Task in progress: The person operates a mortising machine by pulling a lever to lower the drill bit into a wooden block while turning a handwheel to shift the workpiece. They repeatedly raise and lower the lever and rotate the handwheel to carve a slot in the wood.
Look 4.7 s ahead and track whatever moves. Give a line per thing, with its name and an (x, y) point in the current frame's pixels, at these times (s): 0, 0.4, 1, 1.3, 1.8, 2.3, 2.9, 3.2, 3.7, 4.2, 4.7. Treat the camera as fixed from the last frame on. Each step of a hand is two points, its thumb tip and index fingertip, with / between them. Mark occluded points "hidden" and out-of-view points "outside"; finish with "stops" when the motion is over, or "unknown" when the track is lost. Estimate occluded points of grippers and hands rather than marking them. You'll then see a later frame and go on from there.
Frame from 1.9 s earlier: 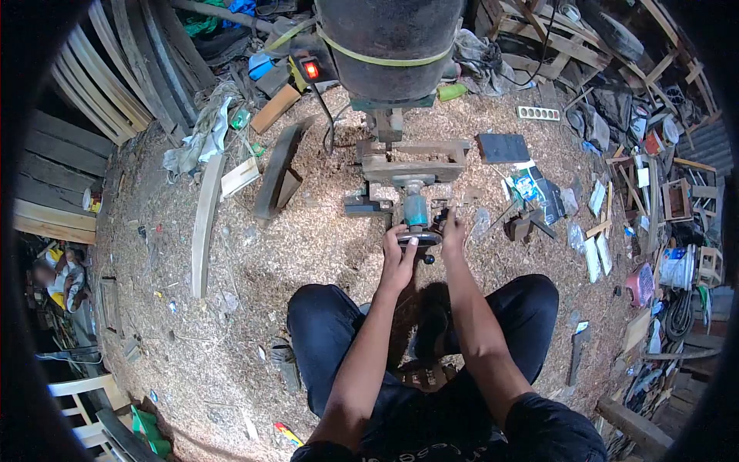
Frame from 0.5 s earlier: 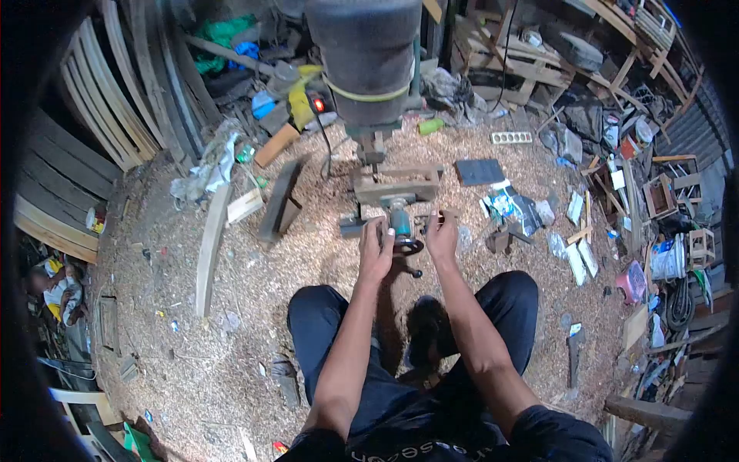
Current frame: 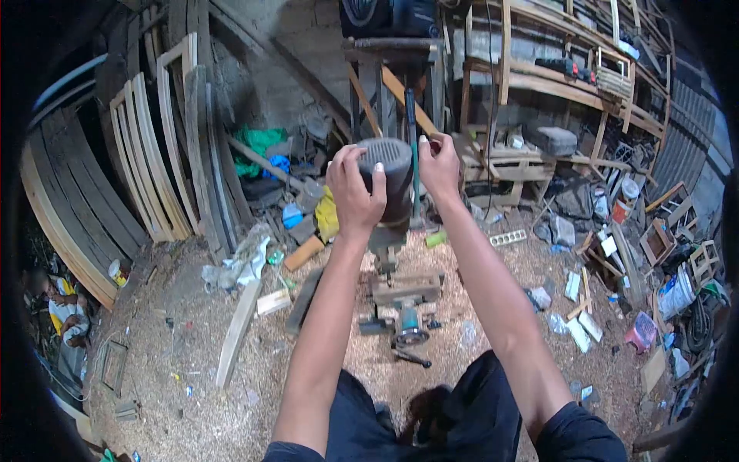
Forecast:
teal feed lever with black grip: (413, 148) (415, 133) (423, 199) (429, 255) (427, 272) (427, 286) (424, 290) (425, 290) (425, 291) (426, 290) (426, 217)
left hand: (375, 168)/(361, 151) (384, 146)/(375, 133) (383, 169)/(376, 158) (383, 243)/(366, 222) (391, 335)/(384, 321) (402, 341)/(396, 328) (403, 340)/(395, 328) (408, 343)/(399, 327) (409, 349)/(398, 328) stops
right hand: (423, 139)/(435, 136) (384, 86)/(422, 94) (446, 141)/(429, 157) (451, 262)/(438, 254) (433, 306)/(439, 308) (431, 329)/(438, 318) (428, 337)/(433, 326) (428, 334)/(434, 322) (427, 336)/(433, 323) (427, 335)/(432, 324) (430, 175)/(435, 183)

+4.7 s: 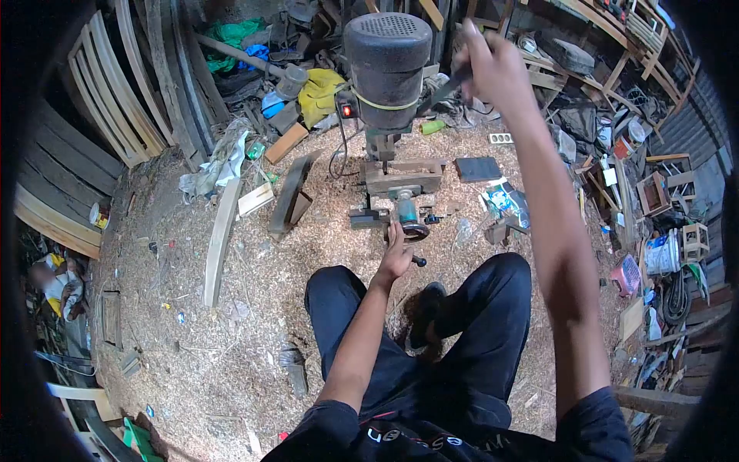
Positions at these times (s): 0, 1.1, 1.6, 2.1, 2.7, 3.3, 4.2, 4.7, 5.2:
teal feed lever with black grip: (446, 90) (429, 20) (424, 13) (425, 71) stops
left hand: (412, 248)/(395, 222) outside outside (384, 221)/(384, 218) (399, 222)/(394, 226) stops
right hand: (464, 35)/(465, 49) outside outside (436, 204)/(436, 209) (435, 234)/(429, 245) (435, 217)/(433, 219) (446, 213)/(435, 222) (451, 212)/(442, 220) (455, 213)/(449, 220)

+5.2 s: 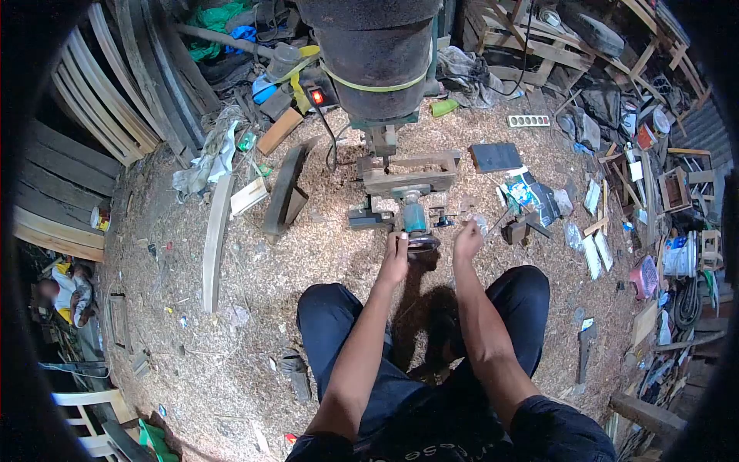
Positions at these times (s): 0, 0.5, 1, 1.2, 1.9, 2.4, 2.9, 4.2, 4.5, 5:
left hand: (402, 234)/(402, 235) (403, 236)/(403, 235) (371, 223)/(382, 219) (372, 216)/(379, 216) (368, 218)/(377, 217) (368, 218)/(378, 216) (369, 217)/(381, 214) (374, 215)/(381, 215) stops
right hand: (471, 216)/(464, 223) (445, 220)/(445, 227) (443, 220)/(452, 224) (448, 219)/(447, 223) (458, 219)/(449, 222) (473, 220)/(461, 222) (469, 221)/(462, 226) (450, 215)/(449, 219) (442, 220)/(440, 225) (447, 218)/(437, 222)

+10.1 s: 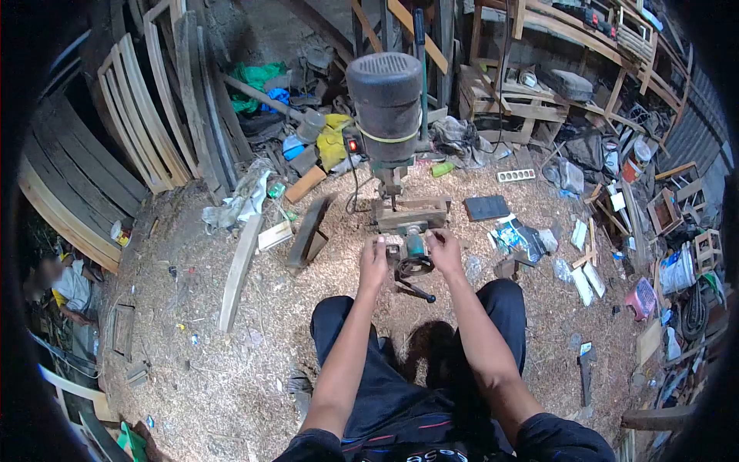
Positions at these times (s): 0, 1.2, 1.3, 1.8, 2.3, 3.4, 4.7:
teal feed lever with black grip: (423, 72) (428, 63) (430, 67) (451, 143) (441, 182) (431, 220) (449, 116)
left hand: (382, 240)/(383, 239) (388, 47)/(379, 40) (388, 49)/(379, 44) (389, 86)/(381, 70) (392, 205)/(375, 180) (407, 274)/(400, 257) (387, 223)/(377, 207)
right hand: (429, 234)/(431, 233) outside/(422, 18) outside/(420, 25) (468, 116)/(453, 129) (444, 210)/(448, 216) (433, 269)/(442, 252) (449, 110)/(460, 94)

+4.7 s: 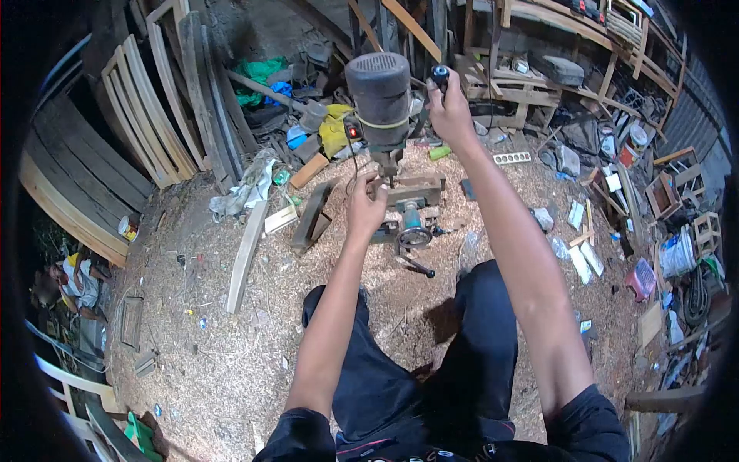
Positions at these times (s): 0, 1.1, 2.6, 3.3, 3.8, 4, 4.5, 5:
teal feed lever with black grip: (434, 95) (416, 64) (413, 100) stops
left hand: (381, 187)/(373, 175) (369, 68)/(347, 56) (372, 106)/(357, 94) (384, 185)/(377, 177) (407, 235)/(403, 226) (404, 234)/(403, 228) (398, 252)/(387, 235) (403, 247)/(389, 228)
right hand: (430, 86)/(439, 73) (416, 35)/(422, 31) (416, 64)/(428, 52) (442, 159)/(440, 164) (422, 277)/(429, 268) (423, 274)/(428, 265) (424, 266)/(435, 269) (427, 261)/(435, 266)

